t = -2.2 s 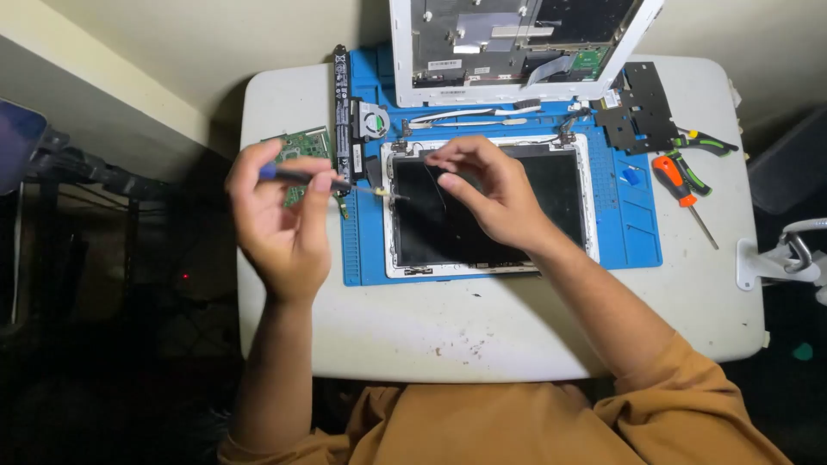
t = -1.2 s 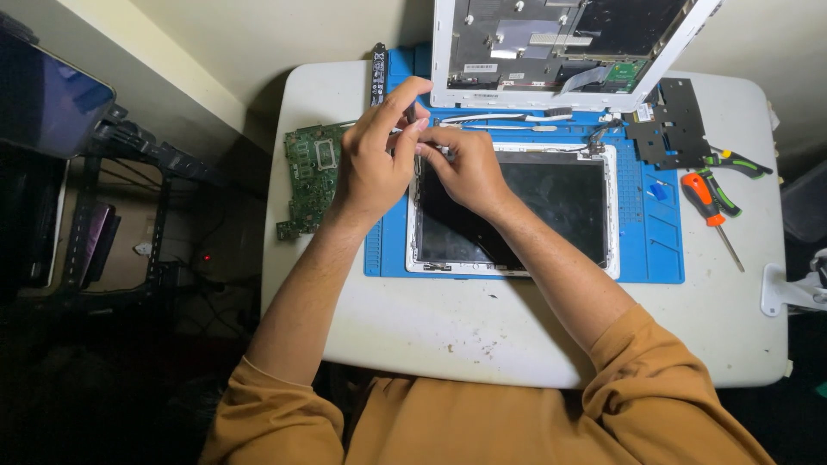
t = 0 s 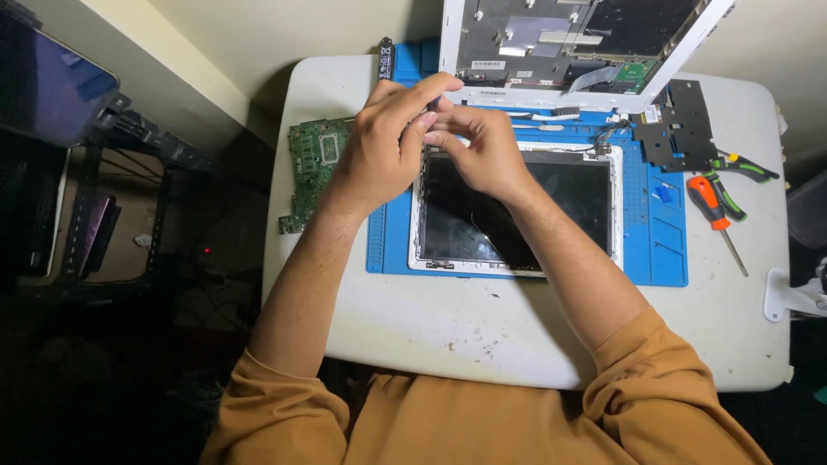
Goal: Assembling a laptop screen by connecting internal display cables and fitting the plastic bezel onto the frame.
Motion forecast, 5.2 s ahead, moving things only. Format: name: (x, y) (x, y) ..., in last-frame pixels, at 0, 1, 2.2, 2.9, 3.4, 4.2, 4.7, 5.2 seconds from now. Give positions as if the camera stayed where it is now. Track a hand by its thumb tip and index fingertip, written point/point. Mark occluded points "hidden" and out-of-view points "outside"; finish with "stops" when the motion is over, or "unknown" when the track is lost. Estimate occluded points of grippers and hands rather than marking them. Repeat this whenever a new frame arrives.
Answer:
black precision screwdriver with blue cap: (434, 107) (439, 105) (492, 225) (761, 248) (716, 213) (694, 218) (698, 227) (685, 234)
thin black antenna cable: (478, 226) (476, 223) (457, 187) stops
left hand: (418, 117)/(456, 87) (447, 111)/(455, 87) (442, 229)/(405, 228) (513, 281)/(502, 281) (513, 283)/(502, 283) (501, 272)/(492, 272) (475, 252)/(467, 257) (447, 156)/(430, 145)
right hand: (425, 133)/(420, 123) (426, 127)/(433, 146) (548, 240)/(539, 231) (720, 232)/(731, 218) (658, 222)/(673, 212) (651, 229)/(668, 211) (655, 225)/(670, 214) (648, 213)/(687, 195)

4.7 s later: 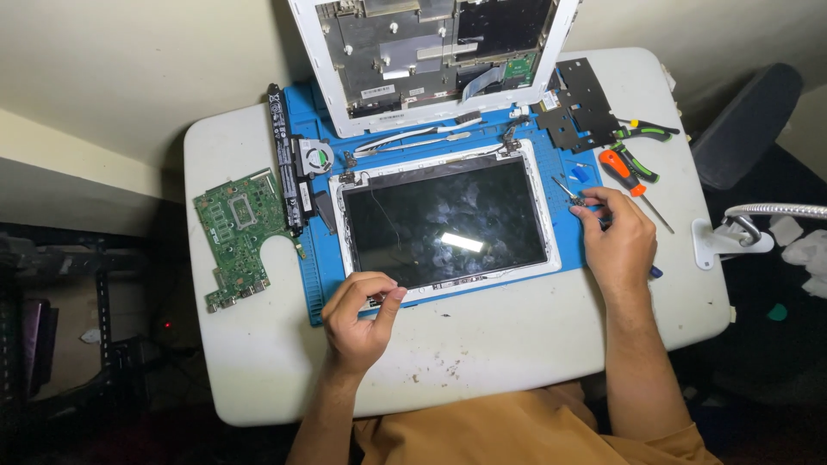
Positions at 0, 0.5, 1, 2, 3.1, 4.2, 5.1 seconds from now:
black precision screwdriver with blue cap: (597, 217) (593, 250) stops
white plastic screen bezel: (435, 49) (435, 49) (436, 42) (434, 53) (439, 60) (497, 285) (475, 286)
black and white toothbrush: (416, 133) (416, 133) (416, 133) (416, 133) (416, 133) (416, 133) (363, 142)
left hand: (402, 286)/(396, 293) (345, 201)/(324, 194) (347, 91)/(298, 52) (307, 91)/(302, 65) (313, 79)/(311, 70) (344, 273)/(344, 257) (381, 186)/(348, 173)
right hand: (577, 206)/(587, 194) (565, 200)/(593, 175) (544, 78)/(563, 42) (551, 56)/(559, 37) (563, 54)/(554, 52) (622, 252)/(599, 269) (568, 267)/(574, 266)

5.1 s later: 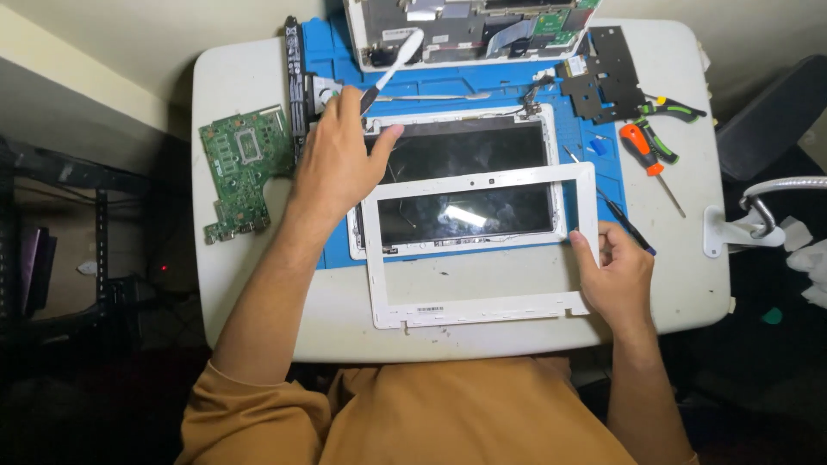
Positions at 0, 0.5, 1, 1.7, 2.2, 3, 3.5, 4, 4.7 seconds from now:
white plastic screen bezel: (479, 245) (475, 254) (456, 247) (445, 241) (447, 244) (460, 245) (458, 245) stops
black and white toothbrush: (384, 78) (387, 80) (452, 188) (522, 191) (521, 198) (380, 208) (342, 211) (331, 243) (424, 323)
left hand: (397, 128)/(364, 111) (412, 111)/(398, 102) (425, 204)/(438, 188) (499, 208)/(529, 185) (510, 214)/(534, 194) (371, 244)/(385, 204) (332, 250)/(340, 211) (306, 268)/(334, 239) (400, 344)/(438, 324)
right hand: (576, 237)/(582, 237) (568, 242)/(574, 238) (535, 235)/(571, 210) (513, 224)/(541, 192) (525, 222)/(537, 198) stops

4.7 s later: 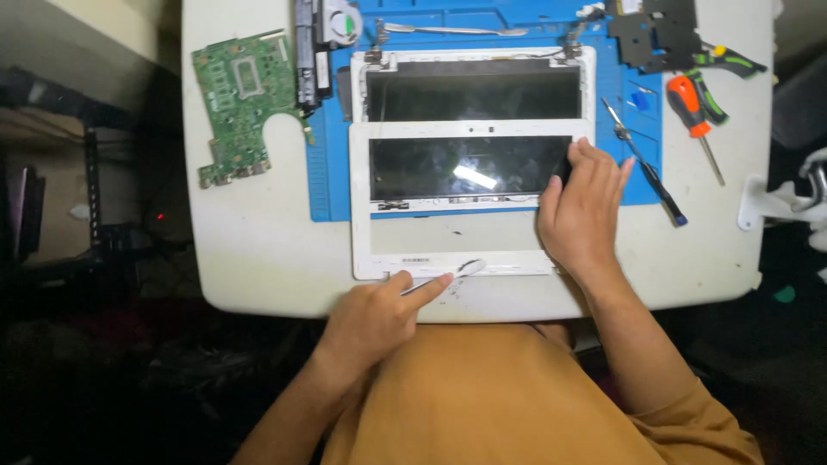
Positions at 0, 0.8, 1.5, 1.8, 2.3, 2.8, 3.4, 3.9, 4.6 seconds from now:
white plastic screen bezel: (468, 198) (464, 201) (465, 195) (474, 189) (473, 198) (466, 200) (468, 204) (469, 203) (462, 222)
black and white toothbrush: (433, 280) (534, 268) (539, 242) (547, 214) (548, 154) (538, 132) (358, 154) (351, 154) (269, 145)
left hand: (406, 300)/(447, 282) (511, 275)/(548, 265) (513, 247)/(549, 241) (520, 218)/(555, 215) (518, 159)/(553, 157) (511, 142)/(549, 132) (315, 185)/(359, 150) (319, 186)/(346, 153) (270, 164)/(265, 124)
right hand: (552, 178)/(568, 152) (559, 169)/(565, 154) (569, 165)/(565, 154) (579, 250)/(595, 136) (570, 236)/(599, 123) (565, 236)/(605, 119) (567, 228)/(579, 137) (567, 231)/(578, 133) (483, 163)/(479, 138)

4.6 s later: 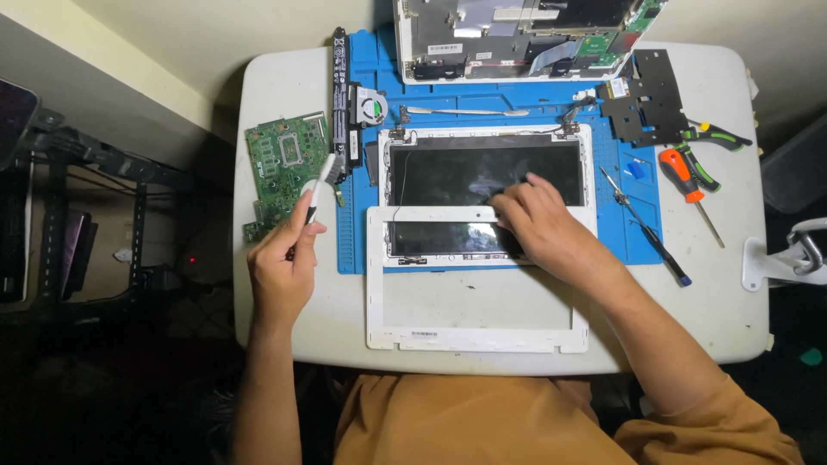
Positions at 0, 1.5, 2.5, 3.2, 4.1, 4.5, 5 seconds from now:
white plastic screen bezel: (477, 276) (678, 364) (745, 362) (732, 345) (712, 332) (705, 330) (669, 311)
black and white toothbrush: (310, 211) (438, 237) (527, 178) (478, 199) (436, 213) (436, 236) (349, 238)
left hand: (310, 226)/(308, 193) (408, 237)/(453, 233) (498, 194)/(535, 176) (455, 210)/(484, 200) (401, 232)/(440, 218) (426, 250)/(438, 228) (350, 250)/(349, 231)
right hand: (495, 224)/(491, 202) (801, 271)/(775, 282) (798, 258)/(807, 260) (778, 233)/(784, 240) (757, 214)/(764, 226) (800, 222)/(789, 211) (777, 223)/(772, 214)

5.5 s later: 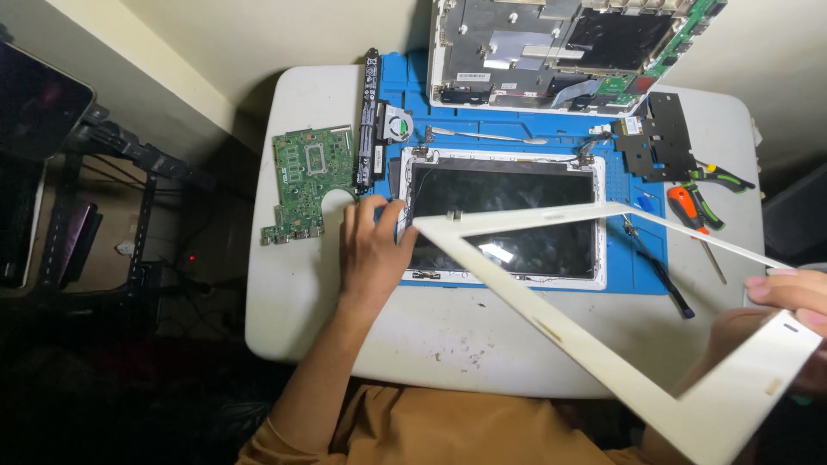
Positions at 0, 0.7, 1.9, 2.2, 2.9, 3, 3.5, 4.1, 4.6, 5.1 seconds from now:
white plastic screen bezel: (633, 291) (557, 261) (509, 224) (511, 223) (509, 218) (509, 218) (508, 215) stops
thin black antenna cable: (419, 189) (418, 130) (445, 184) (445, 184) hidden hidden hidden (439, 144) (425, 147) (435, 191)
left hand: (417, 222)/(401, 208) (417, 113)/(427, 130) (474, 299)/(483, 276) (483, 293)/(493, 273) (487, 285)/(497, 266) (488, 284)/(499, 265) (486, 281)/(494, 265) (483, 282)/(489, 268) stops
right hand: (776, 336)/(795, 310) (599, 320)/(593, 330) (502, 302)/(500, 274) (509, 294)/(504, 268) (509, 289)/(506, 262) (511, 288)/(508, 261) (507, 285)/(513, 239) (440, 141)/(441, 136) (425, 146)/(431, 145) (493, 142)/(488, 123)

